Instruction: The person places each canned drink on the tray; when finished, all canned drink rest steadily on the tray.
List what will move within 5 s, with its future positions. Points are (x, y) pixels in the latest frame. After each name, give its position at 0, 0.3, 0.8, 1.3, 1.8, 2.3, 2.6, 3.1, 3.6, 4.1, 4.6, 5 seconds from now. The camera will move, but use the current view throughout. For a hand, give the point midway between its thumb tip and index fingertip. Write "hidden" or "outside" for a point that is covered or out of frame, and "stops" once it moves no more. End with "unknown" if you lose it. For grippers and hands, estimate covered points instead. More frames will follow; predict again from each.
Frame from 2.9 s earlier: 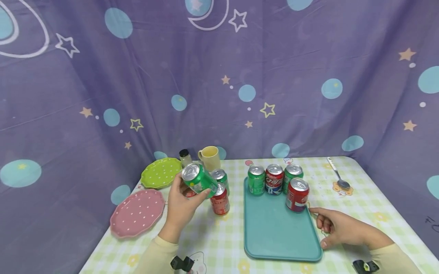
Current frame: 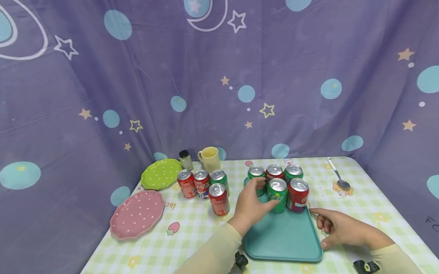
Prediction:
red cola can: (219, 199) (219, 199) (219, 199) (219, 199) (219, 200) (219, 197) (227, 196) (250, 195) (258, 194) stops
left hand: (265, 188) (239, 183) (210, 193) (213, 197) (214, 199) (214, 197) (222, 196) (246, 192) (252, 192) (252, 193) (246, 188) (205, 175)

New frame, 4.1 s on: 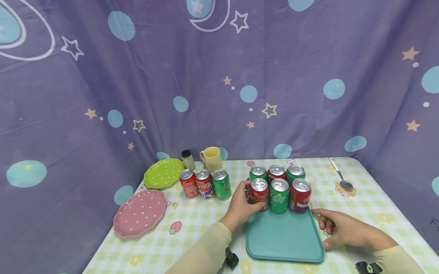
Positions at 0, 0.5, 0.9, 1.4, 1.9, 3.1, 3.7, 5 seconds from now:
red cola can: (189, 183) (189, 183) (189, 183) (189, 183) (188, 183) (171, 173) (172, 164) (277, 203)
left hand: (254, 192) (248, 188) (207, 174) (180, 176) (183, 182) (167, 173) (169, 164) (274, 202)

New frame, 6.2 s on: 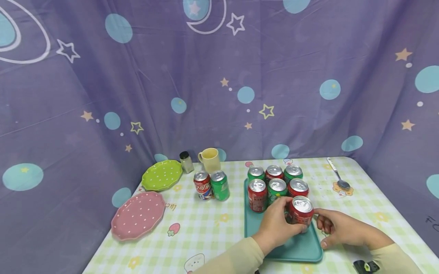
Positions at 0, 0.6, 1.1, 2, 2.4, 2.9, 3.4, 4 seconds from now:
red cola can with blue print: (203, 186) (203, 186) (203, 186) (203, 186) (203, 186) (203, 186) (202, 185) (189, 175)
left hand: (296, 212) (298, 212) (297, 211) (207, 162) (190, 165) (193, 175) (200, 182) (185, 172)

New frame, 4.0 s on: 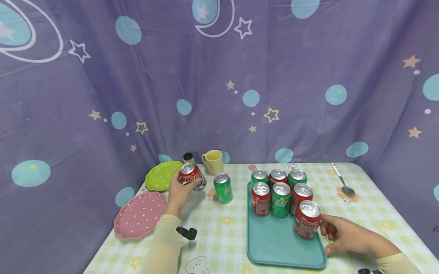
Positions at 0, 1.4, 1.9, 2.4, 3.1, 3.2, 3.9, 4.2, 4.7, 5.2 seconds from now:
red cola can with blue print: (193, 177) (216, 172) (254, 193) (273, 209) (285, 216) stops
left hand: (189, 173) (213, 169) (252, 189) (272, 206) (282, 213) (281, 214) (281, 214) (277, 209) (232, 175) (216, 176)

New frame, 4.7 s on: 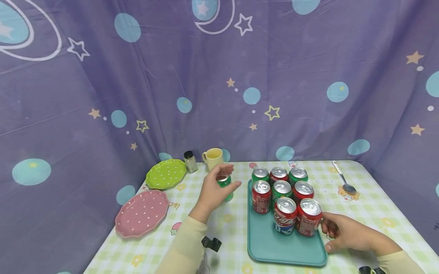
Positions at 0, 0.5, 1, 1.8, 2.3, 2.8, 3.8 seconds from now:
green soda can: (225, 186) (225, 186) (223, 186) (222, 181) (235, 191) (252, 205) (264, 215)
left hand: (232, 174) (216, 175) (221, 183) (219, 180) (231, 191) (248, 203) (258, 212)

